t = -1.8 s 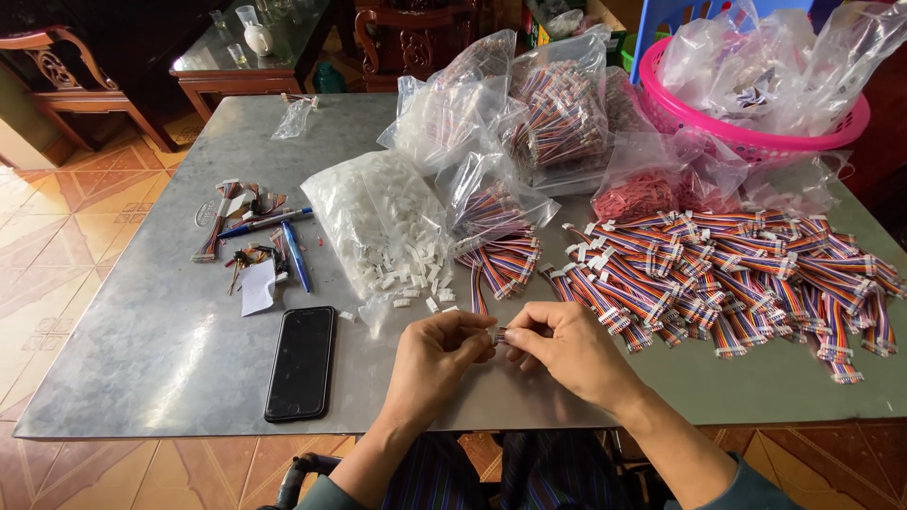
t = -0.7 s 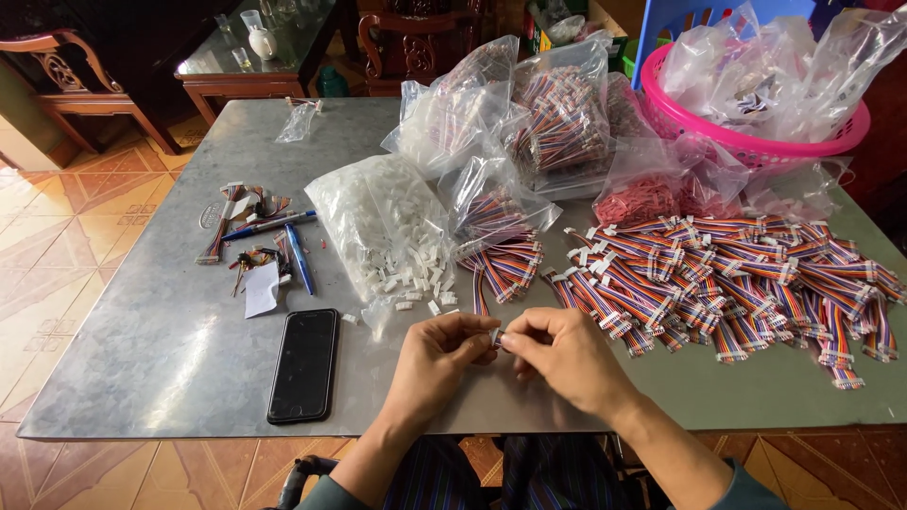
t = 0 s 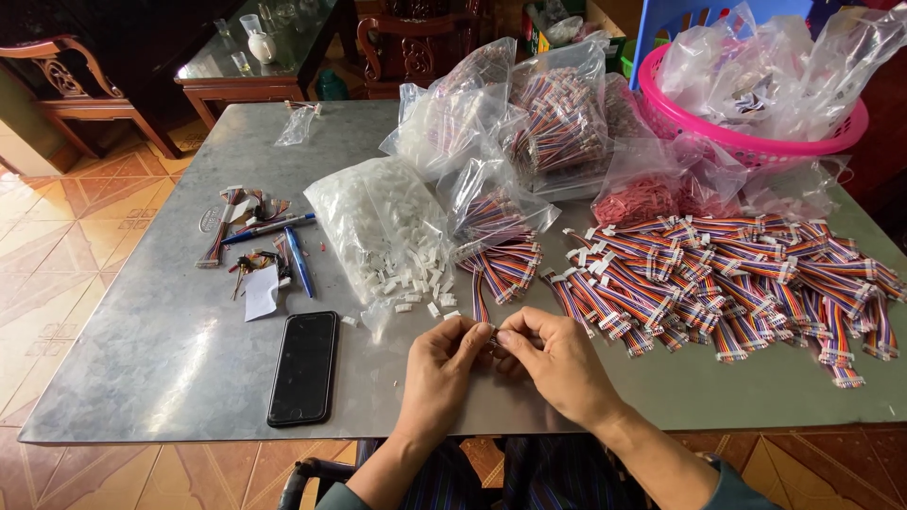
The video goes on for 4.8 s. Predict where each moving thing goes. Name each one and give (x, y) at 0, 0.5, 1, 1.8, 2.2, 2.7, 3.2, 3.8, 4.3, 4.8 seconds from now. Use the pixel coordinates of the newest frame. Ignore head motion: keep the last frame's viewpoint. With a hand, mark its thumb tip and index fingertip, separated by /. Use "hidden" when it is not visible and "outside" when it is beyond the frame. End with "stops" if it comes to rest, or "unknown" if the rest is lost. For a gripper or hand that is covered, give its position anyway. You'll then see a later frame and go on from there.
multicolored ribbon cable: (507, 344) (511, 340) (537, 322) (575, 293) (572, 301) (572, 301) (572, 301) (572, 301) hidden hidden
multicolored ribbon cable: (478, 297) (478, 297) (478, 297) (477, 284) (504, 320) (511, 348) (509, 384) (498, 365) (523, 327) (516, 327)
small white plastic connector: (493, 334) (495, 330) (517, 310) (555, 278) (549, 278) (549, 278) (549, 278) (549, 278) hidden hidden
small white plastic connector: hidden hidden hidden hidden hidden (438, 322) (438, 322) (438, 322) (461, 321) (484, 319)
left hand: (488, 325)/(487, 351) (487, 323)/(488, 348) (494, 327)/(485, 327) (470, 316)/(464, 295) (501, 352)/(474, 330) (509, 377)/(486, 347) (499, 348)/(496, 350) (481, 343)/(478, 362) (442, 322)/(440, 327) (480, 318)/(483, 316)
right hand: (498, 335)/(495, 349) (497, 341)/(498, 355) (521, 318)/(523, 331) (544, 318)/(540, 310) (493, 345)/(487, 341) (497, 343)/(510, 355) (485, 357)/(496, 371) (486, 354)/(477, 361) (508, 324)/(509, 339) (506, 325)/(501, 332)

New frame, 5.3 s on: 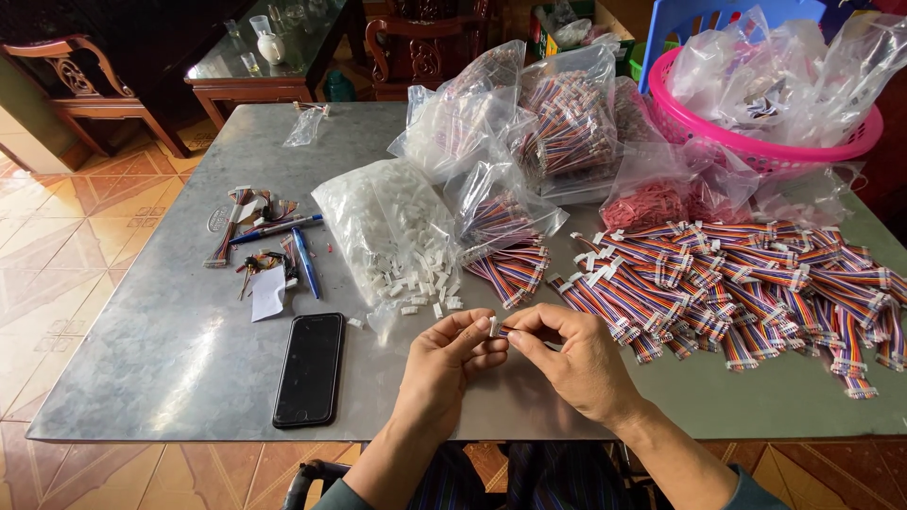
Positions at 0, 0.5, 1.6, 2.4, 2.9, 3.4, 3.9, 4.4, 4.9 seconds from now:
multicolored ribbon cable: (522, 336) (527, 337) (528, 344) (523, 341) (519, 347) (519, 347) (603, 292) (597, 299) (591, 307)
multicolored ribbon cable: hidden hidden hidden hidden hidden hidden hidden (486, 286) (492, 325)
small white plastic connector: (493, 327) (500, 333) (502, 340) (499, 333) (501, 334) (500, 332) (581, 277) stops
left hand: (487, 321)/(489, 319) (494, 328)/(498, 323) (498, 342)/(503, 333) (493, 328)/(500, 330) (496, 330)/(497, 353) (492, 326)/(493, 349) (515, 319)/(490, 291) (502, 300)/(485, 300) (502, 351)/(504, 359)
right hand: (512, 335)/(508, 343) (516, 335)/(521, 355) (511, 344)/(515, 362) (507, 343)/(511, 356) (506, 337)/(510, 356) (500, 344)/(502, 357) (590, 282)/(597, 291) (538, 321)/(521, 293) (498, 337)/(495, 336)

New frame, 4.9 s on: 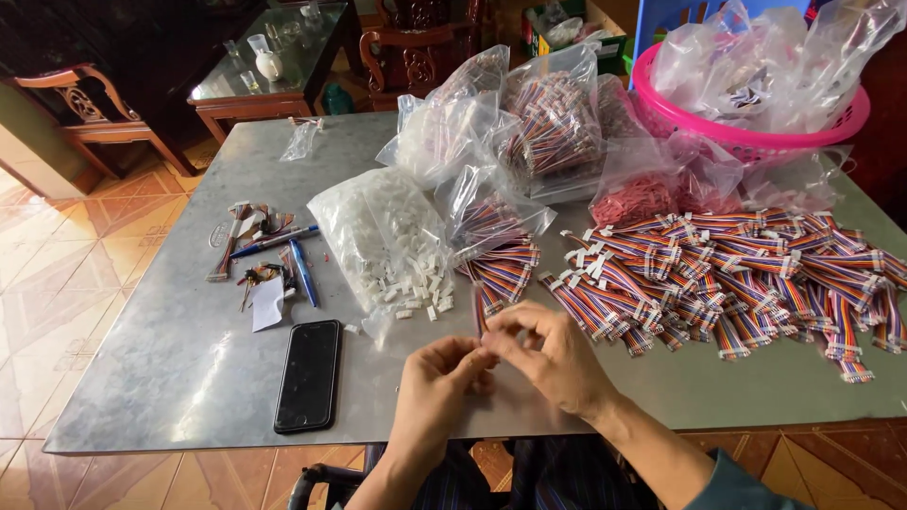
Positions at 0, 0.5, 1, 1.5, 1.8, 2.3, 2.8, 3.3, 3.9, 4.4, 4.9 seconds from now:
multicolored ribbon cable: (480, 326) (499, 348) (503, 380) (506, 375) (508, 360) (519, 331) (519, 335) (513, 331) (516, 334) (519, 339) (521, 343)
small white plastic connector: hidden hidden hidden hidden hidden hidden hidden (484, 322) (490, 326) (496, 334) (503, 339)
left hand: (492, 351)/(495, 358) (505, 376)/(502, 388) (487, 347)/(486, 336) (491, 345)/(487, 352) (485, 338)/(481, 344) (432, 328)/(435, 325) (429, 321)/(421, 319) (480, 320)/(487, 325) (484, 325)/(492, 312) (488, 329)/(499, 321) (494, 336)/(503, 325)
right hand: (485, 337)/(485, 336) (486, 352)/(491, 365) (484, 360)/(492, 374) (486, 357)/(490, 377) (486, 347)/(487, 357) (506, 328)/(507, 343) (500, 334)/(506, 353) (506, 330)/(502, 336) (504, 332)/(503, 344) (510, 333)/(521, 354) (514, 339)/(517, 359)

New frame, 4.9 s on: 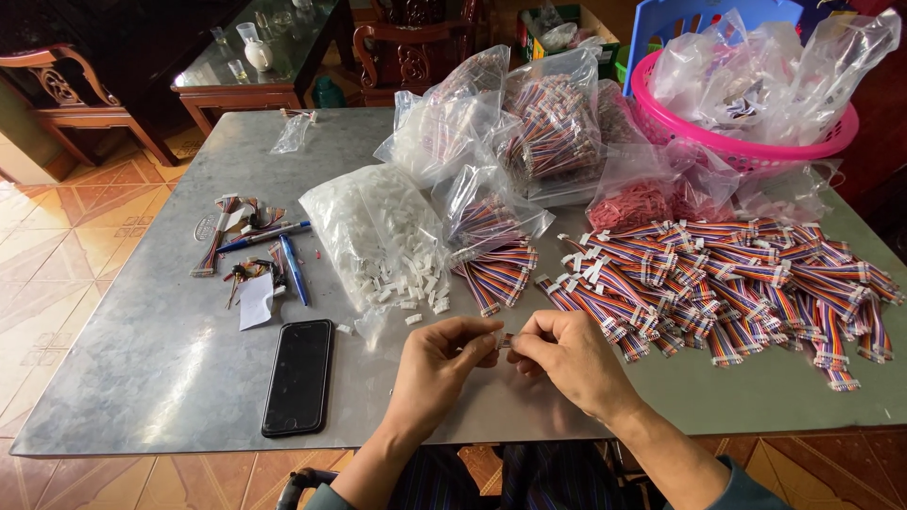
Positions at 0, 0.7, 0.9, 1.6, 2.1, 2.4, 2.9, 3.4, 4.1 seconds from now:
multicolored ribbon cable: (522, 346) (514, 346) (512, 345) (510, 346) (511, 349) (507, 342) (504, 347) (501, 355) (556, 305)
small white plastic connector: (503, 341) (492, 341) (491, 343) (488, 340) (490, 344) (489, 334) (491, 337) (494, 339) (533, 293)
left hand: (494, 339)/(503, 328) (482, 344)/(497, 333) (483, 342)/(496, 331) (481, 344)/(494, 334) (484, 348)/(496, 339) (483, 327)/(489, 342) (484, 328)/(482, 351) (488, 331)/(486, 354) (502, 326)/(500, 309)
right hand: (514, 342)/(517, 362) (502, 343)/(508, 362) (500, 351)/(511, 364) (497, 349)/(499, 363) (498, 351)/(497, 365) (495, 342)/(495, 359) (498, 340)/(501, 354) (498, 341)/(499, 357) (537, 304)/(542, 315)

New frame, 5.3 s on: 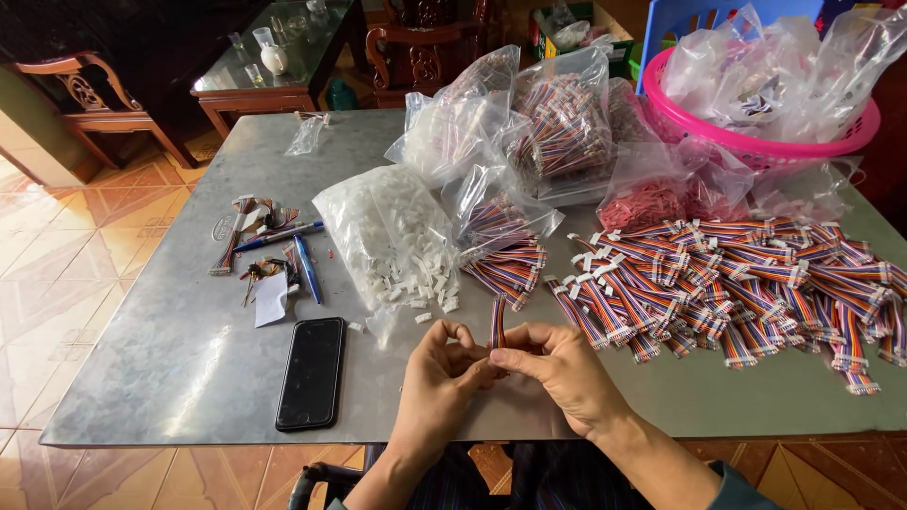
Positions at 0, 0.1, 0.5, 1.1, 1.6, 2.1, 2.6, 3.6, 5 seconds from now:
multicolored ribbon cable: (497, 329) (500, 335) (518, 354) (510, 380) (522, 386) (523, 337) (526, 337) (521, 339) (518, 345)
small white plastic connector: (422, 317) (422, 317) (422, 317) (422, 317) (422, 317) hidden hidden (494, 334) (498, 339)
left hand: (497, 359)/(469, 350) (501, 365)/(474, 351) (520, 385)/(492, 362) (501, 348)/(493, 351) (503, 347)/(498, 356) (473, 338)/(459, 313) (464, 322)/(470, 318) (488, 328)/(494, 325) (493, 340)/(499, 330)
right hand: (491, 358)/(485, 352) (493, 353)/(491, 353) (507, 340)/(510, 347) (488, 357)/(483, 367) (499, 361)/(513, 382) (508, 334)/(505, 346) (510, 333)/(514, 350) (511, 337)/(507, 348) (506, 342)/(516, 361)

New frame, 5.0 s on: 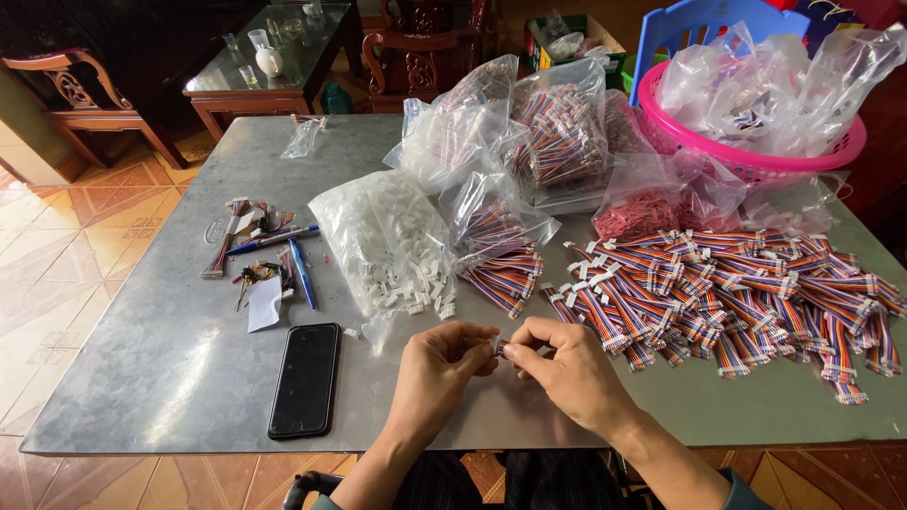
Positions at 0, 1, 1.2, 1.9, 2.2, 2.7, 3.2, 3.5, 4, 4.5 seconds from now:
multicolored ribbon cable: (517, 351) (518, 351) (516, 346) (508, 358) (512, 357) (595, 305) (591, 313) stops
multicolored ribbon cable: hidden hidden hidden hidden hidden (488, 287) (482, 326) (493, 342) (513, 371) (513, 395)
small white plastic connector: (497, 346) (498, 346) (495, 339) (497, 343) (497, 343) (578, 288) (571, 299) stops
left hand: (492, 346)/(498, 337) (493, 349)/(503, 338) (489, 332)/(498, 340) (492, 337)/(491, 360) (489, 335)/(490, 355) (539, 334)/(526, 303) (485, 351)/(465, 343) (494, 370)/(459, 365) (517, 398)/(481, 382) (505, 363)/(499, 367)
right hand: (505, 349)/(515, 368) (506, 350)/(509, 366) (501, 344)/(504, 360) (502, 346)/(503, 362) (496, 350)/(498, 367) (576, 305)/(588, 287) (512, 334)/(511, 340) (487, 366)/(479, 364) (500, 354)/(502, 357) (489, 370)/(498, 387)

